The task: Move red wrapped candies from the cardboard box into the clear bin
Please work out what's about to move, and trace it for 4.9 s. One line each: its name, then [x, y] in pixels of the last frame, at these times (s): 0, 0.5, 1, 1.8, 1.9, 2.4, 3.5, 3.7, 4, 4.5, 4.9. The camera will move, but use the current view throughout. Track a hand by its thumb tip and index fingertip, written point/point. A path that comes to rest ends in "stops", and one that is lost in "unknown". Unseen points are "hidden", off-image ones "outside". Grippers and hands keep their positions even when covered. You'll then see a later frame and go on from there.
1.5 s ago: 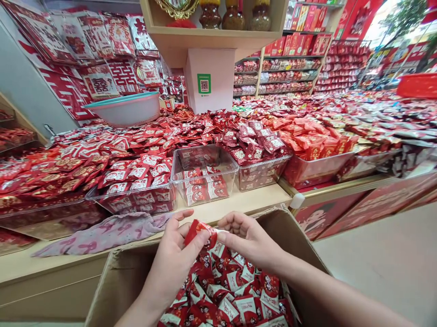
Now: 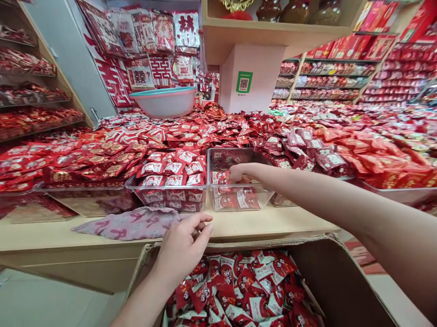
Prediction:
red and white wrapped candy: hidden hidden hidden [238, 308] [237, 309] [254, 264] [260, 275] [261, 278] [257, 279] [254, 180] hidden
left hand: [211, 227]/[213, 220] [211, 226]/[213, 219] [212, 228]/[212, 220] [215, 232]/[213, 220] [220, 235]/[218, 222] [247, 245]/[246, 244] [239, 248]/[237, 231] [239, 248]/[238, 232] [236, 245]/[231, 229] [205, 221]/[200, 208] [206, 225]/[207, 218]

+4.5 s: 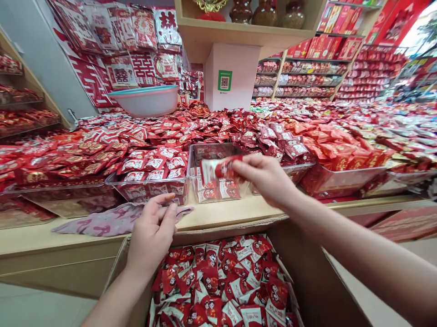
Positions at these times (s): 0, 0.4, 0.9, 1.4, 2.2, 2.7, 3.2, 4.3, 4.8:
red and white wrapped candy: hidden hidden hidden hidden hidden [216, 243] [220, 236] [216, 239] [221, 165]
left hand: [180, 209]/[177, 199] [184, 214]/[186, 208] [185, 214]/[188, 208] [184, 214]/[187, 208] [188, 216]/[188, 210] [205, 227]/[207, 226] [205, 220]/[205, 243] [207, 223]/[215, 232] [178, 207]/[183, 220]
right hand: [230, 168]/[232, 176] [212, 181]/[214, 177] [211, 194]/[213, 188] [212, 186]/[213, 184] [237, 280]/[227, 266] [225, 236]/[219, 237] [227, 214]/[238, 233] [224, 230]/[226, 235] [230, 168]/[230, 170]

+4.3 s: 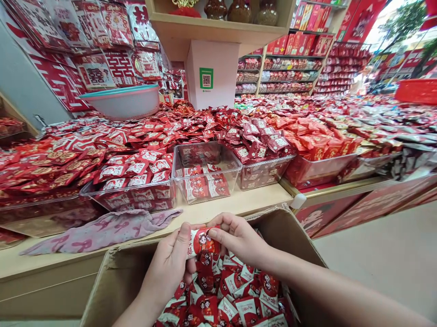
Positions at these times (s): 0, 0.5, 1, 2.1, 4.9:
red and white wrapped candy: [203, 242] [204, 165] [198, 188] [182, 167] [161, 204]
left hand: [192, 226]/[203, 234] [161, 213]/[169, 226] [168, 216]/[173, 218] [146, 205]/[154, 193] [159, 201]/[155, 198]
right hand: [210, 231]/[213, 236] [212, 168]/[214, 170] [201, 191]/[201, 187] [193, 167]/[194, 168] unknown

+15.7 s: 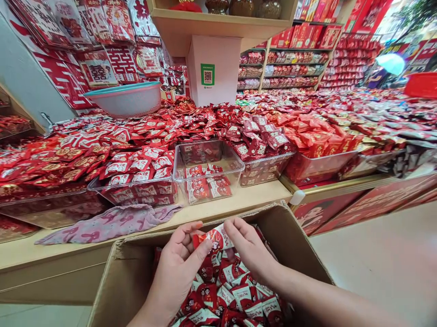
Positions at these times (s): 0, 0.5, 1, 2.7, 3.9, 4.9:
red and white wrapped candy: hidden hidden hidden hidden [196, 251] [201, 233]
left hand: [209, 241]/[201, 226] [212, 246]/[204, 232] [217, 253]/[204, 223] [173, 225]/[175, 219] [201, 246]/[202, 227] [181, 221]/[190, 216]
right hand: [226, 226]/[226, 236] [221, 239]/[222, 241] [217, 246]/[217, 236] [215, 164]/[213, 161] [210, 251]/[210, 253] [209, 236]/[212, 239]

